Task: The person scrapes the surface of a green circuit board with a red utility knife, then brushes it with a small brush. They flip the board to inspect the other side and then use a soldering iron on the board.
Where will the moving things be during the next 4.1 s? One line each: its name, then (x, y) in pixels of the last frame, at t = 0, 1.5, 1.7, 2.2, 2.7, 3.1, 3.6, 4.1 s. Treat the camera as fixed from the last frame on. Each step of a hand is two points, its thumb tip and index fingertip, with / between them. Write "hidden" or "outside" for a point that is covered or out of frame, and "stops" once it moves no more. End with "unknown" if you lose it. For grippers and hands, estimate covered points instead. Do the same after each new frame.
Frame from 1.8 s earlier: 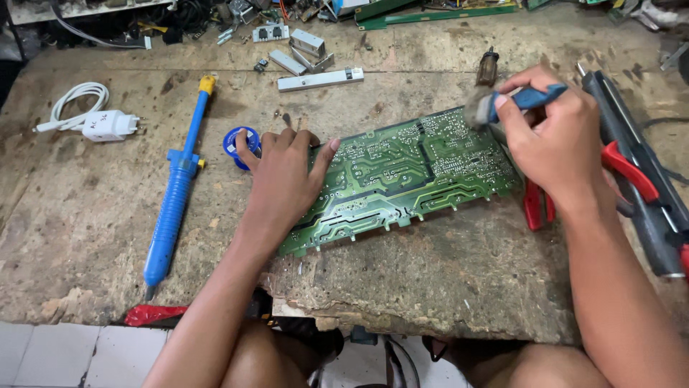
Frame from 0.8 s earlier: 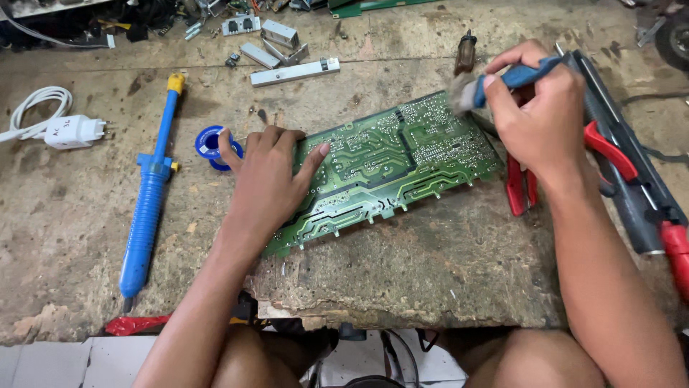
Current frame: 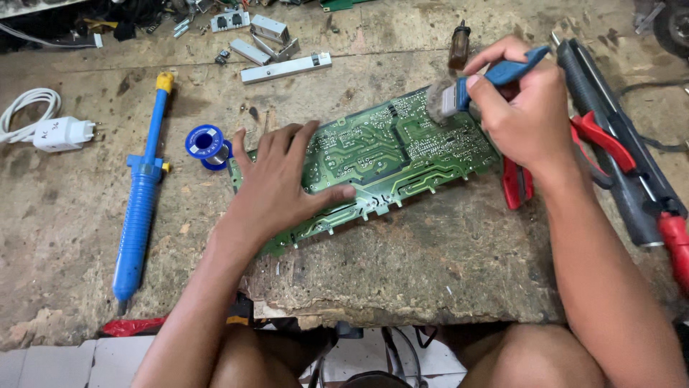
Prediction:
green and tan circuit board: (363, 166) (372, 126) (350, 120) (356, 151) (370, 179) (375, 167) (359, 171) (359, 171)
blue-handled brush: (487, 80) (507, 89) stops
left hand: (353, 190)/(316, 123) (276, 146)/(380, 130) (250, 140)/(371, 124) (335, 164)/(285, 75) (348, 213)/(321, 122) (350, 222)/(340, 144) (302, 187)/(296, 141) (297, 188)/(292, 142)
right hand: (477, 71)/(476, 68) (573, 50)/(537, 24) (510, 63)/(482, 55) (490, 153)/(480, 131) (493, 206)/(468, 178) (490, 198)/(479, 184) (492, 166)/(488, 134) (505, 148)/(495, 126)

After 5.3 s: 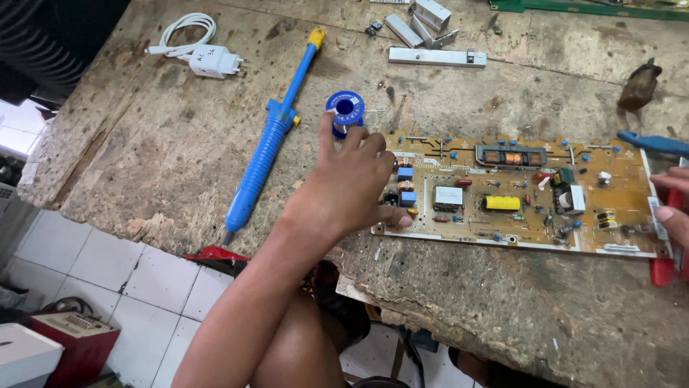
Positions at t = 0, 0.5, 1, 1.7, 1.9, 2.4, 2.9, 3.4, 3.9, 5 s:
left hand: (409, 223)/(384, 166) (410, 216)/(390, 164) (395, 175)/(388, 161) (394, 178)/(402, 149) (397, 169)/(400, 153) (404, 170)/(412, 152) (405, 170)/(404, 156) (406, 166)/(403, 156) (423, 175)/(421, 161) (467, 203)/(473, 179)

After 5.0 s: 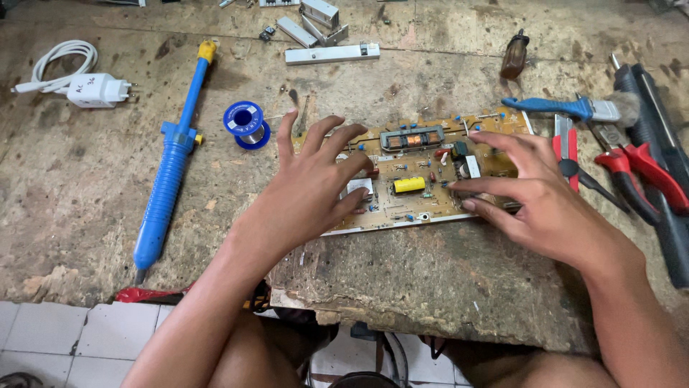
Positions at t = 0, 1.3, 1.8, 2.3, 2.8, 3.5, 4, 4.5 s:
green and tan circuit board: (415, 176) (412, 182) (411, 181) (413, 185) (412, 185) (411, 186) (414, 188) (415, 190)
left hand: (362, 194)/(363, 170) (359, 197)/(360, 168) (358, 187)/(356, 165) (368, 186)/(366, 181) (349, 164)/(370, 156) (354, 177)/(369, 169) (359, 181)/(372, 169) (371, 184)/(371, 180)
right hand: (472, 214)/(455, 192) (467, 234)/(460, 207) (466, 252)/(465, 223) (461, 251)/(466, 217) (476, 207)/(469, 170) (479, 212)/(468, 165) (479, 208)/(473, 165) (481, 209)/(474, 164)

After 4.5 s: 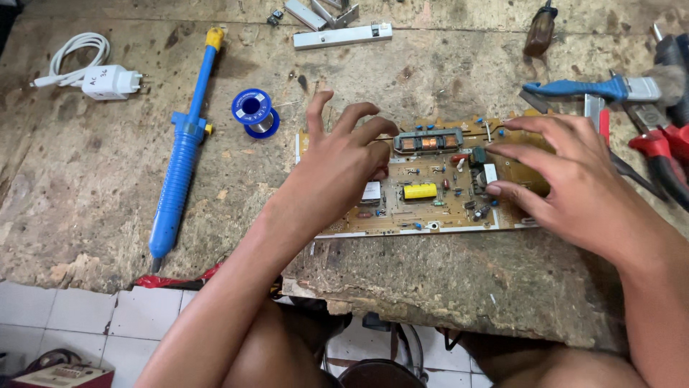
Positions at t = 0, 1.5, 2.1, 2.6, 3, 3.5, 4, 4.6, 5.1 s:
green and tan circuit board: (428, 178) (426, 171) (427, 152) (421, 148) (468, 162) (457, 146) (480, 121) (452, 118) (447, 151)
left hand: (382, 171)/(382, 167) (362, 182)/(356, 164) (334, 93)/(327, 76) (299, 80)/(299, 63) (210, 69)/(263, 52) (266, 69)/(323, 74) (269, 58)/(317, 47) (279, 64)/(257, 58) (307, 94)/(289, 113)
right hand: (499, 197)/(492, 149) (495, 235)/(488, 165) (496, 167)/(496, 166) (495, 156)/(499, 156) (571, 165)/(573, 161) (589, 139)/(593, 128) (640, 117)/(639, 120) (618, 109)/(598, 86) (601, 109)/(603, 105)

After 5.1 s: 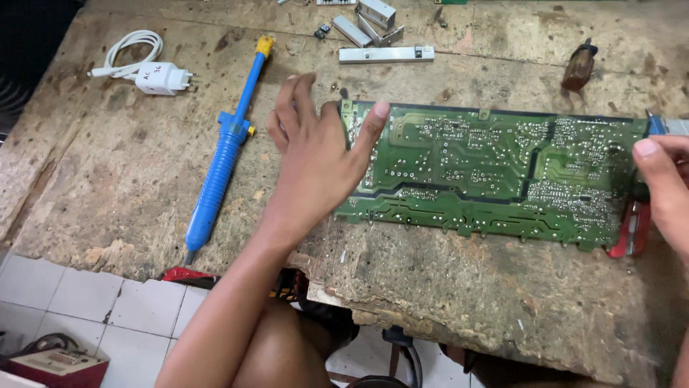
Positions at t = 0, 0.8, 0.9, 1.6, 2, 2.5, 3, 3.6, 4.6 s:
green and tan circuit board: (490, 175) (473, 184) stops
blue desoldering pump: (228, 145) (232, 146) (229, 141) (427, 249) (409, 328) (365, 351) (258, 169) (245, 172) (239, 160)
left hand: (380, 111)/(344, 125) (253, 111)/(221, 110) (247, 129)/(206, 114) (413, 269)/(400, 238) (413, 294)/(397, 318) (471, 337)/(452, 362) (287, 235)/(264, 151) (257, 147)/(246, 149) (314, 145)/(294, 109)
right hand: (643, 148)/(643, 145) (651, 147)/(650, 139) (651, 148)/(648, 139) (568, 293)/(569, 263) (482, 370)/(448, 319) (495, 380)/(485, 363) (606, 361)/(644, 294) (628, 345)/(625, 301) (608, 342)/(599, 321)

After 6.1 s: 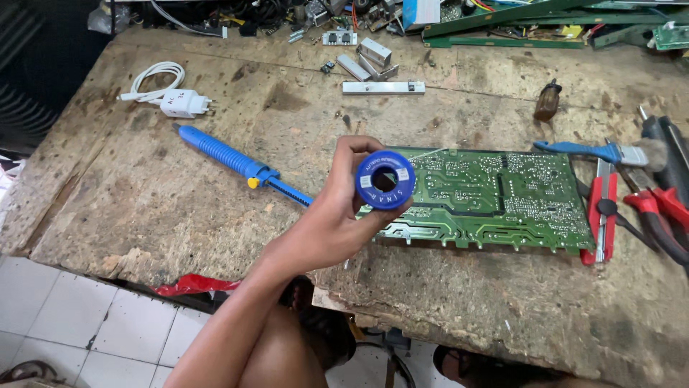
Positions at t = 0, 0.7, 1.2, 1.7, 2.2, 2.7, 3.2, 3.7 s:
blue solder wire spool: (384, 181) (388, 192) (394, 196) (390, 197) stops
orange-handled soldering iron: hidden hidden (565, 178) (532, 204) (531, 205) (528, 205) (535, 210) (544, 204)
left hand: (403, 207)/(387, 156) (393, 210)/(398, 181) (394, 213)/(400, 183) stops

